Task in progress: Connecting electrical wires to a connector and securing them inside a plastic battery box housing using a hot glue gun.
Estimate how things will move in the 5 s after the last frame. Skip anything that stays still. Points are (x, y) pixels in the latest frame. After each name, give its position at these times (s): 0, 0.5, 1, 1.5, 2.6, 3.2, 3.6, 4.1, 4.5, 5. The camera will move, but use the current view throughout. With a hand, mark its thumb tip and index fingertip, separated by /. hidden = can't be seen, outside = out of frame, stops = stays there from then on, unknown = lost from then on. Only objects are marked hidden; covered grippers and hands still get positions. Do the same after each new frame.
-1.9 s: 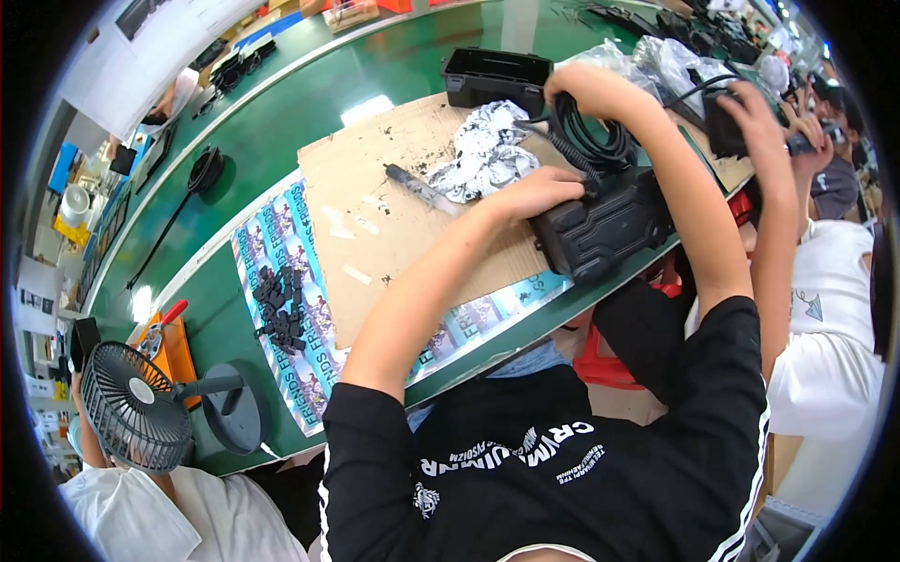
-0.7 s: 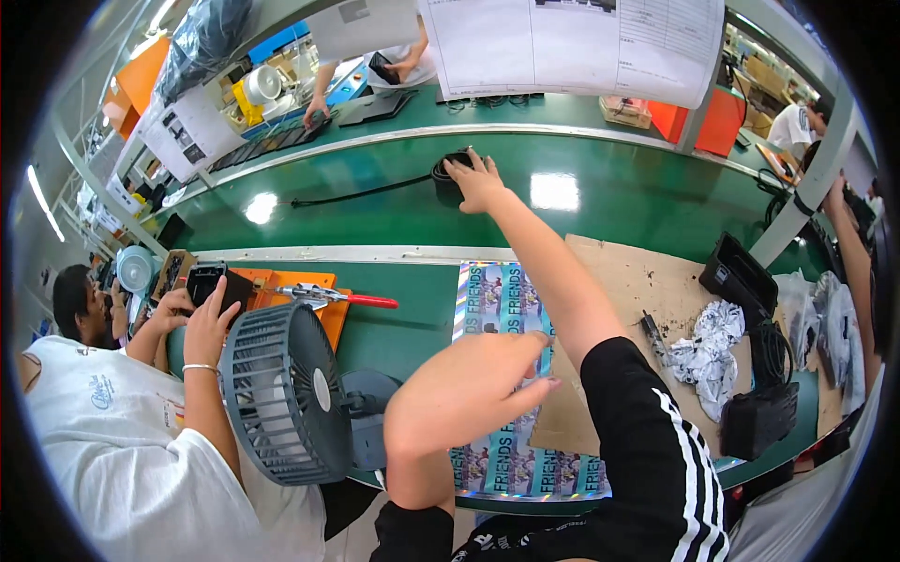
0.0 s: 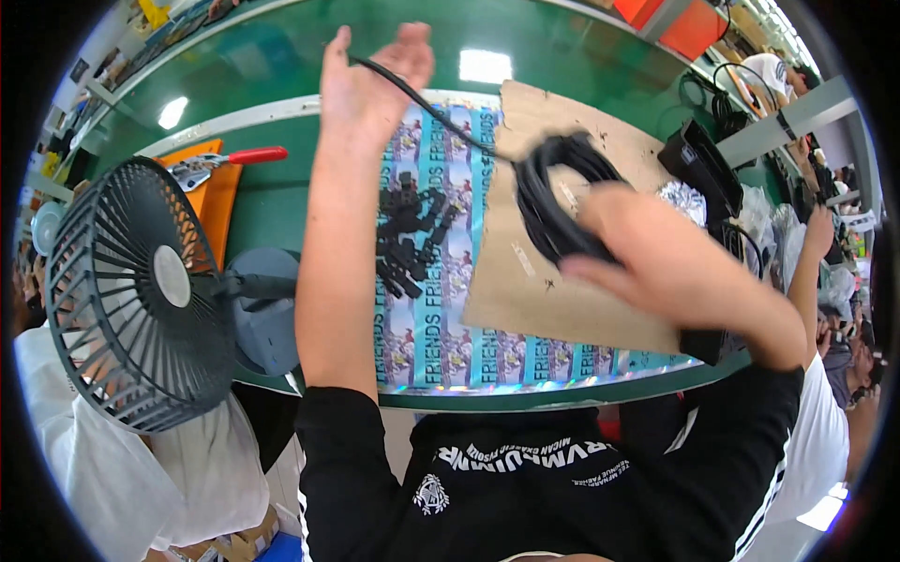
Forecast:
coiled black cable: (574, 201) (616, 321) (614, 317) (675, 298) (688, 290) (688, 286) (706, 289) (722, 287) (711, 288) (702, 288)
small black connector clip: hidden hidden hidden (704, 193) (653, 195) (651, 182) (663, 190) (647, 233) (645, 233) (641, 189)
left hand: (347, 34)/(415, 39) (339, 21)/(378, 37) outside (637, 187)/(641, 206) (606, 245)/(635, 215) (603, 215)/(638, 163) (606, 209)/(635, 148) (669, 263)/(637, 189) (638, 256)/(643, 210) (635, 205)/(636, 137)
right hand: (576, 262)/(600, 239) (612, 314)/(617, 290) (467, 228)/(450, 213) (701, 211)/(700, 133) (657, 200)/(658, 168) (657, 191)/(651, 158) (670, 199)/(666, 157) (667, 243)/(681, 239) (663, 260)/(679, 254) (650, 220)/(651, 198)

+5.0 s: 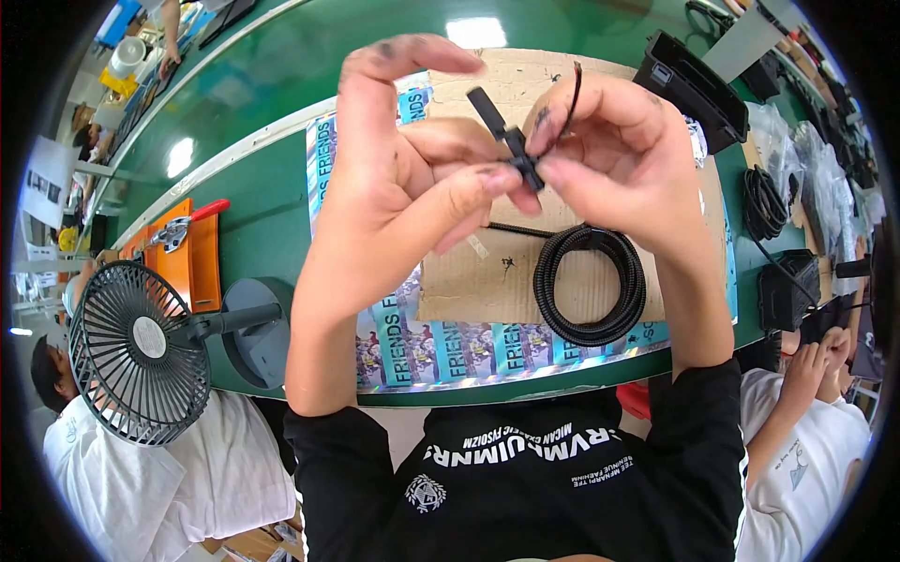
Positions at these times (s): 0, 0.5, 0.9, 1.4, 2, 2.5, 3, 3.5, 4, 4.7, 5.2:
small black connector clip: (506, 133) (466, 103) (488, 139) (491, 154) (508, 158) (517, 166) (521, 167) (525, 169) (527, 174) (522, 176) (521, 205)
gray glue syringe: hidden hidden (570, 155) (599, 126) (583, 213) (584, 218) (587, 223) (593, 227) (596, 235) (598, 236) (603, 258)
left hand: (496, 161)/(471, 67) (453, 130)/(445, 84) (476, 165)/(472, 126) (481, 182)/(479, 136) (486, 184)/(496, 131) (495, 191)/(508, 138) (502, 198)/(506, 144) (502, 198)/(506, 154) (510, 195)/(520, 153) (503, 188)/(519, 152) (495, 221)/(515, 174)
right hand: (542, 171)/(533, 141) (554, 167)/(544, 142) (591, 212)/(570, 181) (621, 155)/(606, 153) (681, 280)/(612, 274) (686, 278)/(614, 280) (684, 290)/(618, 288) (702, 297)/(625, 297) (709, 311)/(629, 307) (710, 311)/(631, 308) (736, 325)/(641, 329)

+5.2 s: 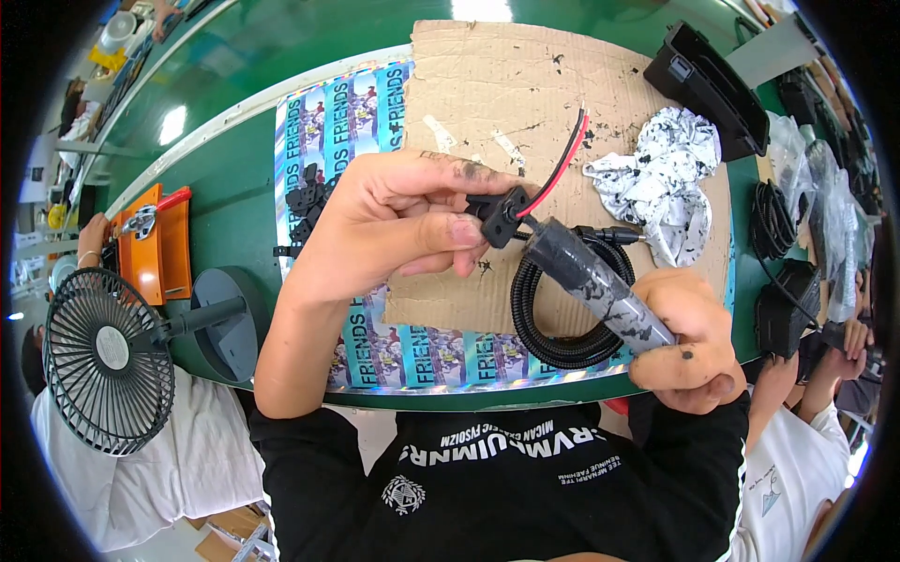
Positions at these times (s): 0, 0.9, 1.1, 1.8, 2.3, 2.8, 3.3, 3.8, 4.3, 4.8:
black plastic battery box: (707, 90) (707, 90) (707, 90) (707, 90) (701, 76) (437, 81) (437, 90) (437, 94) (443, 99) (462, 88)
coiled black cable: (572, 301) (580, 298) (579, 296) (607, 303) (597, 308) (582, 299) (580, 299) (581, 299) (579, 298) (571, 282)
small black connector clip: (505, 216) (509, 204) (530, 165) (772, 187) (832, 142) (494, 52) (476, 66) (452, 62) hidden hidden
gray glue syringe: (596, 285) (632, 238) (638, 129) (590, 165) stops
left hand: (469, 236)/(502, 176) (465, 230)/(497, 174) (492, 196)/(517, 135) (710, 112)/(711, 89) (660, 73)/(667, 54) (384, 53)/(392, 62) (399, 70)/(412, 75) (402, 78)/(411, 88) (419, 84)/(421, 107) (448, 86)/(409, 66)
right hand: (735, 396)/(628, 373) (680, 339)/(638, 296) (637, 181)/(645, 129) (742, 206)/(743, 150) (821, 149)/(826, 149) (536, 75)/(537, 53) (513, 72)/(511, 55) (486, 72)/(488, 52) (467, 87)/(484, 79) (483, 103)/(475, 79)

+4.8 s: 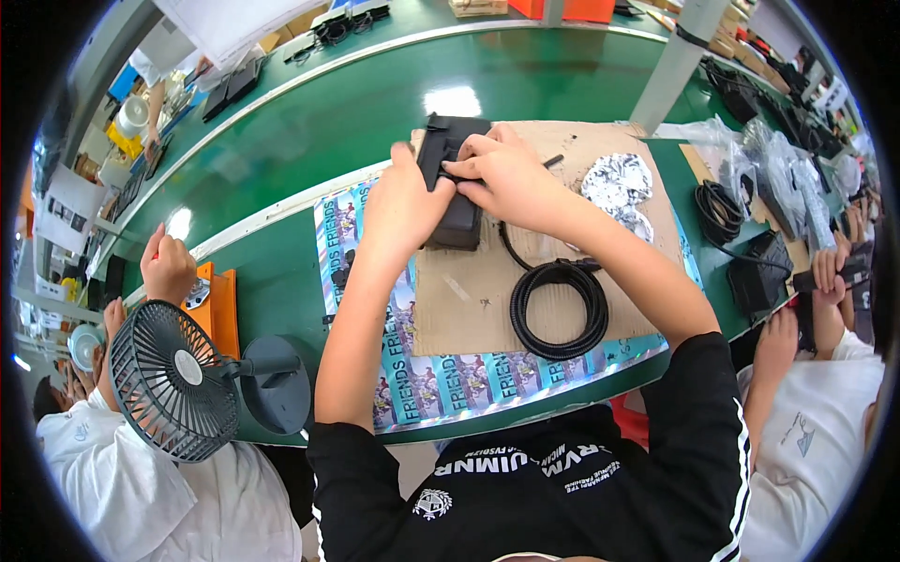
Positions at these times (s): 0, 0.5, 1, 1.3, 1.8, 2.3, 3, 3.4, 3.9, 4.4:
black plastic battery box: (453, 183) (398, 172) (506, 242) (705, 310) (710, 264) (717, 269) stops
coiled black cable: (558, 309) (545, 308) (815, 209) (768, 95) (708, 167) stops
left hand: (444, 183)/(414, 172) (368, 173)/(340, 147) (449, 209)/(468, 186) (697, 279)/(701, 266) (698, 250)/(683, 247) (472, 385)/(417, 320) (472, 384)/(415, 327) (449, 299)/(424, 267) (460, 305)/(447, 273) (424, 300)/(407, 273)
right hand: (468, 191)/(460, 175) (579, 277)/(569, 255) (839, 170)/(833, 132) (758, 46)/(744, 16) (721, 132)/(712, 122) (502, 312)/(487, 270) (494, 362)/(471, 309) (444, 224)/(414, 182) unknown

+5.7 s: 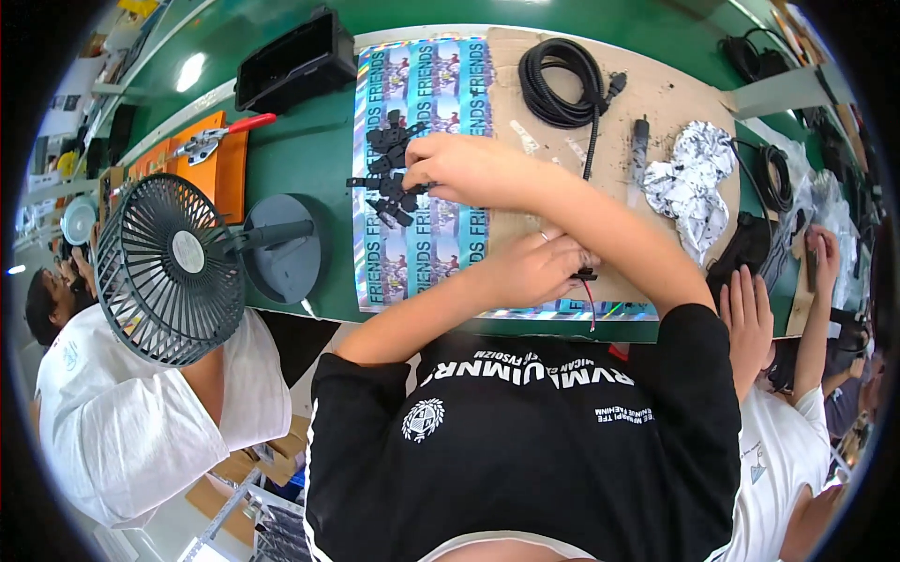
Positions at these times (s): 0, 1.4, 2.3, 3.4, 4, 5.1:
gray glue syringe: (638, 159) (638, 159) (638, 159) (638, 159) (628, 269) (634, 266)
coiled black cable: (564, 83) (565, 74) (548, 139) (560, 138) stops
small black connector clip: (415, 185) (601, 214) (616, 194) (529, 189) (568, 207) (577, 208)
left hand: (572, 285)/(588, 264) (578, 227)/(582, 174) (602, 227)/(614, 173) (511, 205)/(529, 165) (550, 221)/(565, 176) (557, 223)/(577, 175)
right hand: (437, 189)/(413, 183) (581, 243)/(625, 231) (609, 215)/(639, 197) (618, 217)/(624, 176) (727, 356)/(648, 338) (730, 336)/(649, 338)

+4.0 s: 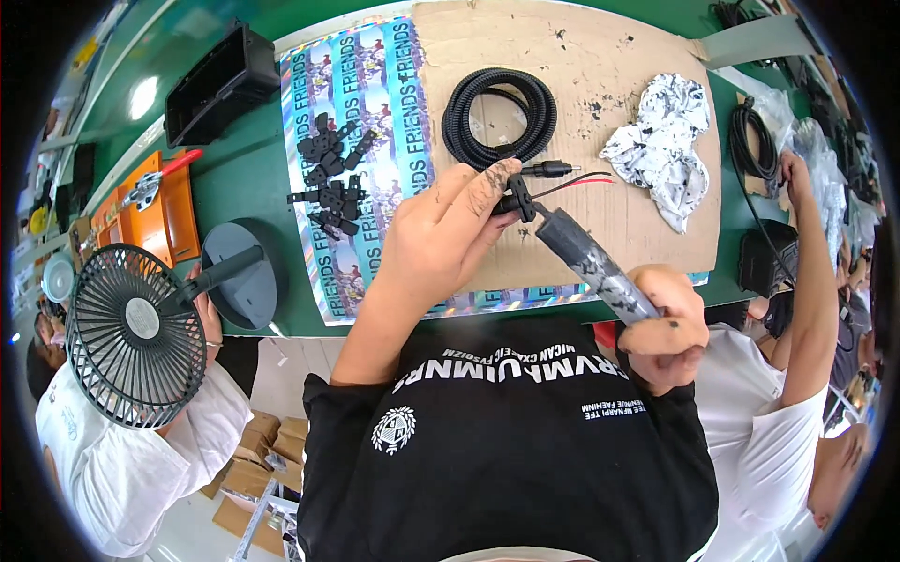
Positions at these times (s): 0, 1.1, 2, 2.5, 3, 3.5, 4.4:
gray glue syringe: (596, 267) (606, 269) (594, 294) (584, 301) (673, 160) (656, 175) (656, 175)
coiled black cable: (499, 119) (503, 122) (500, 125) (494, 125) (500, 124) (512, 129) (570, 127)
small black connector clip: (522, 197) (533, 197) (513, 245) (507, 273) (503, 237) (532, 237) (707, 199)
black plastic battery box: (221, 87) (221, 87) (221, 87) (221, 87) (221, 87) (221, 87) (298, 25)
left hand: (504, 214)/(514, 164) (513, 215)/(527, 161) (497, 250)/(515, 213) (498, 292)/(527, 243) (485, 252)/(516, 180) (524, 264)/(525, 164) (303, 80)/(280, 24)
right hand: (714, 366)/(625, 340) (718, 346)/(626, 339) (720, 338)/(640, 361) (730, 322)/(638, 356) (687, 188)/(687, 156) (531, 268)/(534, 238) (685, 224)/(708, 219)

